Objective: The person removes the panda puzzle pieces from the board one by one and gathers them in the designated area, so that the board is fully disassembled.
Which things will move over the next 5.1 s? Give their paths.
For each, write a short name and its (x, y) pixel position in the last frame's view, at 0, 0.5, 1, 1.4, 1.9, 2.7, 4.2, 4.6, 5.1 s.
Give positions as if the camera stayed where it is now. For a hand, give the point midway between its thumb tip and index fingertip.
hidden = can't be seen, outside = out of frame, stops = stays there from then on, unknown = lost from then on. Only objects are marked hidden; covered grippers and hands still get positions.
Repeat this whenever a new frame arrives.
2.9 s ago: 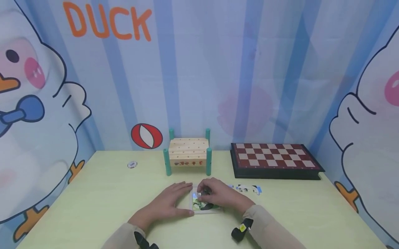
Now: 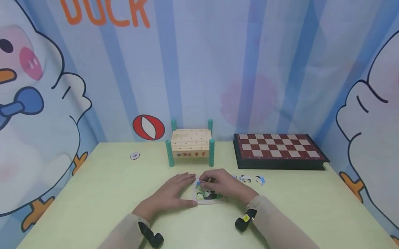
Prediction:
blue, green and black puzzle piece: (201, 185) (202, 183) (212, 182) (224, 180) (239, 184) (234, 191) stops
right hand: (199, 180) (200, 178) (209, 176) (221, 175) (236, 179) (231, 184) (231, 184) (231, 183) (231, 178)

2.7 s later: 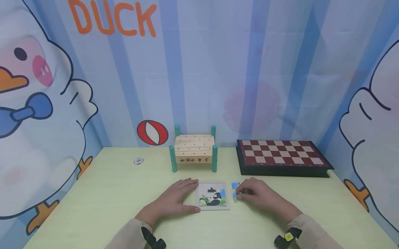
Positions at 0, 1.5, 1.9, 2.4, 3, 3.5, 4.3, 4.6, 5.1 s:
right hand: (234, 190) (234, 190) (233, 188) (234, 183) (234, 183) (234, 183) (213, 185) (208, 186) (208, 186)

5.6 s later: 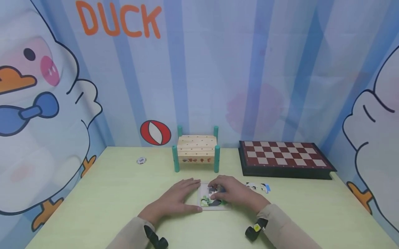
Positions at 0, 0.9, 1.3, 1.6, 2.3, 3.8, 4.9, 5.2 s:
black and white puzzle piece: (213, 191) (214, 191) (216, 194) (215, 190) (223, 186) (257, 197) stops
right hand: (208, 186) (209, 189) (211, 192) (209, 189) (216, 183) (249, 186) stops

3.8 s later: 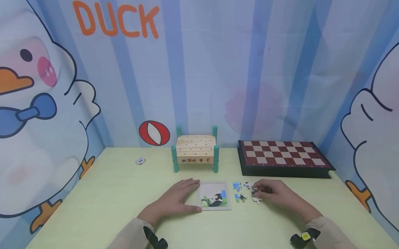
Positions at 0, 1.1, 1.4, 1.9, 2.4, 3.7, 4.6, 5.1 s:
right hand: (249, 186) (246, 187) (246, 187) (246, 186) (231, 182) (218, 189) stops

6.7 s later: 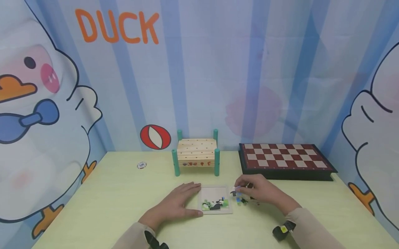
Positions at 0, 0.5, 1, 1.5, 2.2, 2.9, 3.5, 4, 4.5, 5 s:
blue and black puzzle piece: (237, 192) (264, 197) (271, 202) stops
right hand: (232, 183) (258, 187) (263, 192) (263, 192) (263, 192) (262, 191) (248, 186) (208, 191) (203, 197) (205, 198)

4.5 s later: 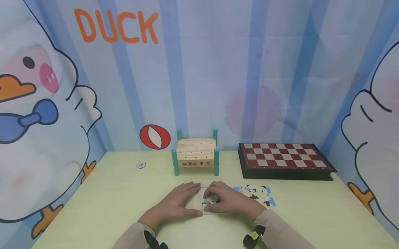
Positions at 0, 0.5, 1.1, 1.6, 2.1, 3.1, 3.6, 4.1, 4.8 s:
green corner puzzle piece: (206, 203) (206, 203) (206, 203) (206, 203) (205, 202) (206, 199) (206, 199) (206, 199) (211, 193)
right hand: (203, 197) (205, 198) (204, 197) (203, 197) (202, 195) (204, 193) (204, 194) (203, 195) (208, 185)

